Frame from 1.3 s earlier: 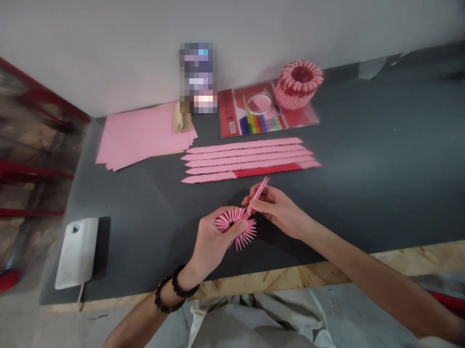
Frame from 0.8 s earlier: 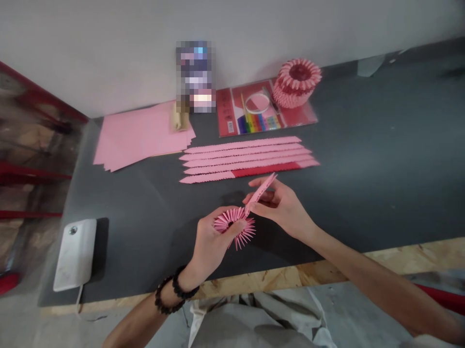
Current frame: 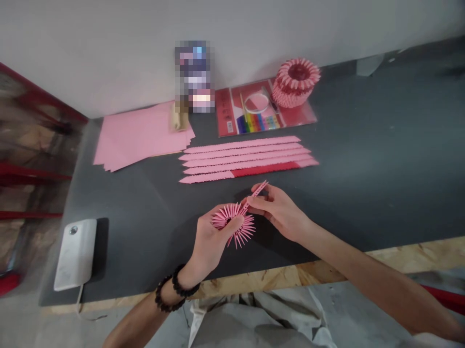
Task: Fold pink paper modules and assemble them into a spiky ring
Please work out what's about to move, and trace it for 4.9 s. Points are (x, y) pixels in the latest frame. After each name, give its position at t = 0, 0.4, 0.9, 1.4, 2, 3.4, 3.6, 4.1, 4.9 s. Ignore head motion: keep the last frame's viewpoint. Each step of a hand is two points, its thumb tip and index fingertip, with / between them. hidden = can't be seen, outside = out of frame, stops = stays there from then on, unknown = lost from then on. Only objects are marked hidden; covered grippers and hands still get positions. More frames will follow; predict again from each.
spiky pink paper ring: (234, 223) (235, 227) (234, 226) (234, 226) (234, 224) (234, 221) (235, 221) (236, 224) (238, 244)
short stack of pink paper modules: (256, 192) (258, 193) (257, 192) (259, 192) (259, 196) (282, 180) (275, 194) (276, 205) (302, 212)
folded pink paper module: hidden hidden hidden hidden hidden hidden hidden (247, 208) (260, 222)
left hand: (242, 216)/(239, 209) (245, 219)/(240, 212) (245, 218)/(239, 212) (245, 219)/(240, 213) (245, 219)/(238, 207) (243, 218)/(240, 206) (244, 218)/(242, 206) (244, 218)/(242, 212) (251, 238)/(256, 236)
right hand: (247, 198)/(253, 192) (246, 202)/(256, 189) (246, 201)/(253, 191) (243, 209)/(253, 193) (242, 214)/(250, 198) (262, 188)/(262, 196) (253, 197)/(249, 195) (249, 208)/(247, 208) (265, 211)/(262, 220)

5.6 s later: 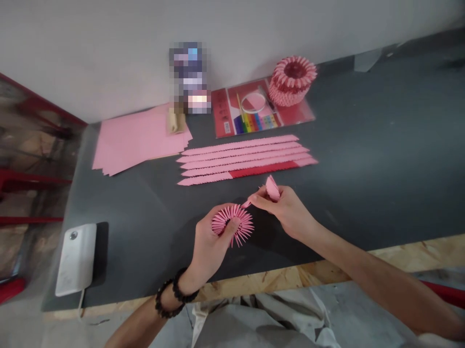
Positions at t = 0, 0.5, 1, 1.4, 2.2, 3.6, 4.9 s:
short stack of pink paper modules: (272, 188) (271, 190) (270, 191) (263, 209) (255, 218) (268, 190) (253, 189)
folded pink paper module: (247, 204) (246, 205) (245, 208) (241, 211) hidden hidden hidden
left hand: (238, 216)/(236, 209) (238, 217)/(236, 207) (240, 218)/(238, 209) (239, 217)/(233, 204) (240, 219)/(224, 196) (235, 214)/(230, 205) (231, 213)/(225, 203)
right hand: (248, 197)/(251, 204) (247, 199)/(252, 205) (246, 201)/(251, 207) (242, 209)/(245, 217) (243, 213)/(241, 212) (260, 188)/(259, 185) (252, 206)/(235, 199)

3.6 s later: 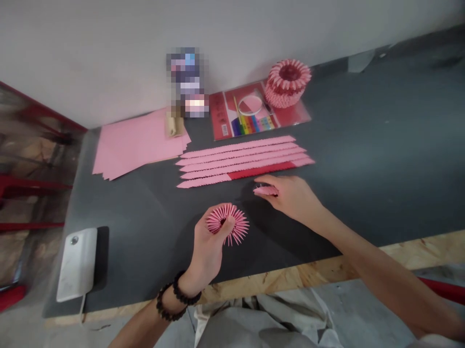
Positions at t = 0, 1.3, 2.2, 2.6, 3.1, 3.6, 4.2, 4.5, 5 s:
short stack of pink paper modules: (266, 191) (251, 190) stops
left hand: (234, 216)/(230, 207) (229, 215)/(224, 205) (234, 217)/(230, 207) (235, 217)/(230, 208) (236, 219)/(232, 210) (238, 221)/(234, 211) (240, 222)/(235, 212) stops
right hand: (258, 189)/(258, 186) (251, 207)/(234, 201) (246, 205)/(245, 203) (248, 202)/(246, 199) (244, 203)/(243, 207) (243, 204)/(243, 208) (243, 204)/(247, 212) (245, 206)/(243, 207) (244, 210)/(243, 208)

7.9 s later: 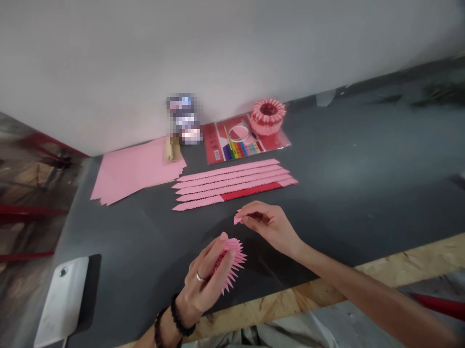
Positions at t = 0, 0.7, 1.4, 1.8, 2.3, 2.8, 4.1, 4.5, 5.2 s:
spiky pink paper ring: (230, 261) (218, 242) (220, 244) (222, 248) (223, 249) (223, 250) (227, 262) (220, 244) (222, 249)
folded pink paper module: (238, 218) (240, 224) (235, 230) (236, 231) (234, 233) (232, 234) (244, 238) (236, 223) (235, 231)
left hand: (220, 262)/(233, 253) (224, 236)/(221, 227) (226, 238)/(223, 230) (229, 241)/(226, 234) (233, 244)/(228, 234) (234, 244)/(229, 234) (234, 253)/(234, 248) (228, 236)/(224, 229) (230, 240)/(226, 233)
right hand: (240, 219)/(237, 217) (241, 220)/(239, 223) (236, 226)/(234, 228) (235, 227)/(234, 229) (235, 232)/(237, 228) (234, 235)/(236, 235) (249, 224)/(246, 234) (239, 218)/(241, 222) (235, 226)/(238, 229)

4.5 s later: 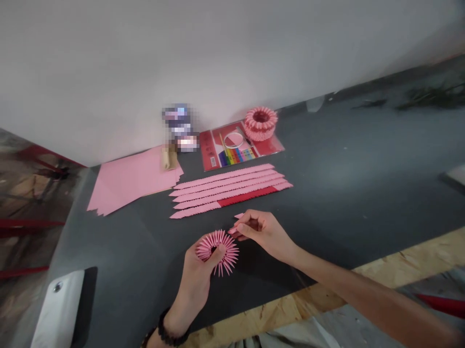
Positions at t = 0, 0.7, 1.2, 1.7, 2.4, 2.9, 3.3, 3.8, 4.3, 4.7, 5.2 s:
spiky pink paper ring: (218, 251) (220, 257) (219, 254) (220, 254) (222, 254) (222, 253) (230, 256) (228, 254) (222, 246) (228, 246) (232, 258)
folded pink paper module: (232, 230) (232, 238) (230, 242) (229, 241) hidden hidden hidden hidden hidden hidden hidden
left hand: (225, 244)/(222, 236) (228, 247)/(224, 241) (228, 248)/(224, 240) (231, 249)/(226, 240) (228, 245)/(226, 236) (232, 253)/(222, 228) (221, 263)/(230, 229) (225, 257)/(226, 232) (231, 257)/(217, 227) (220, 247)/(223, 228) (218, 240)/(230, 237)
right hand: (235, 225)/(238, 228) (232, 233)/(235, 236) (230, 241)/(234, 242) (230, 240)/(233, 241) (233, 230)/(228, 231) (237, 236)/(231, 241) (248, 255)/(239, 263) (245, 254)/(234, 255) (230, 246)/(232, 243) (242, 230)/(225, 225) (245, 240)/(222, 239)

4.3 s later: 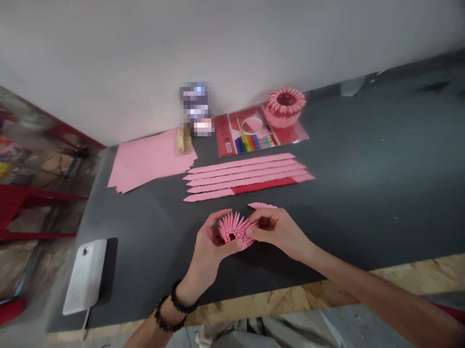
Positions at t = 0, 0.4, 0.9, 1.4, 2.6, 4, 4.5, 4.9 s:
spiky pink paper ring: (235, 231) (242, 232) (246, 244) (241, 231) (238, 240) (237, 236) stops
left hand: (245, 242)/(231, 213) (235, 231)/(237, 214) (232, 224)/(243, 224) (217, 218)/(247, 218) (242, 232)/(243, 227) (237, 228)/(235, 222) stops
right hand: (244, 232)/(246, 229) (259, 217)/(241, 211) (260, 228)/(237, 224) (246, 227)/(262, 237) (245, 228)/(243, 226) (259, 209)/(254, 205) (267, 195)/(261, 198) (256, 207)/(256, 196)

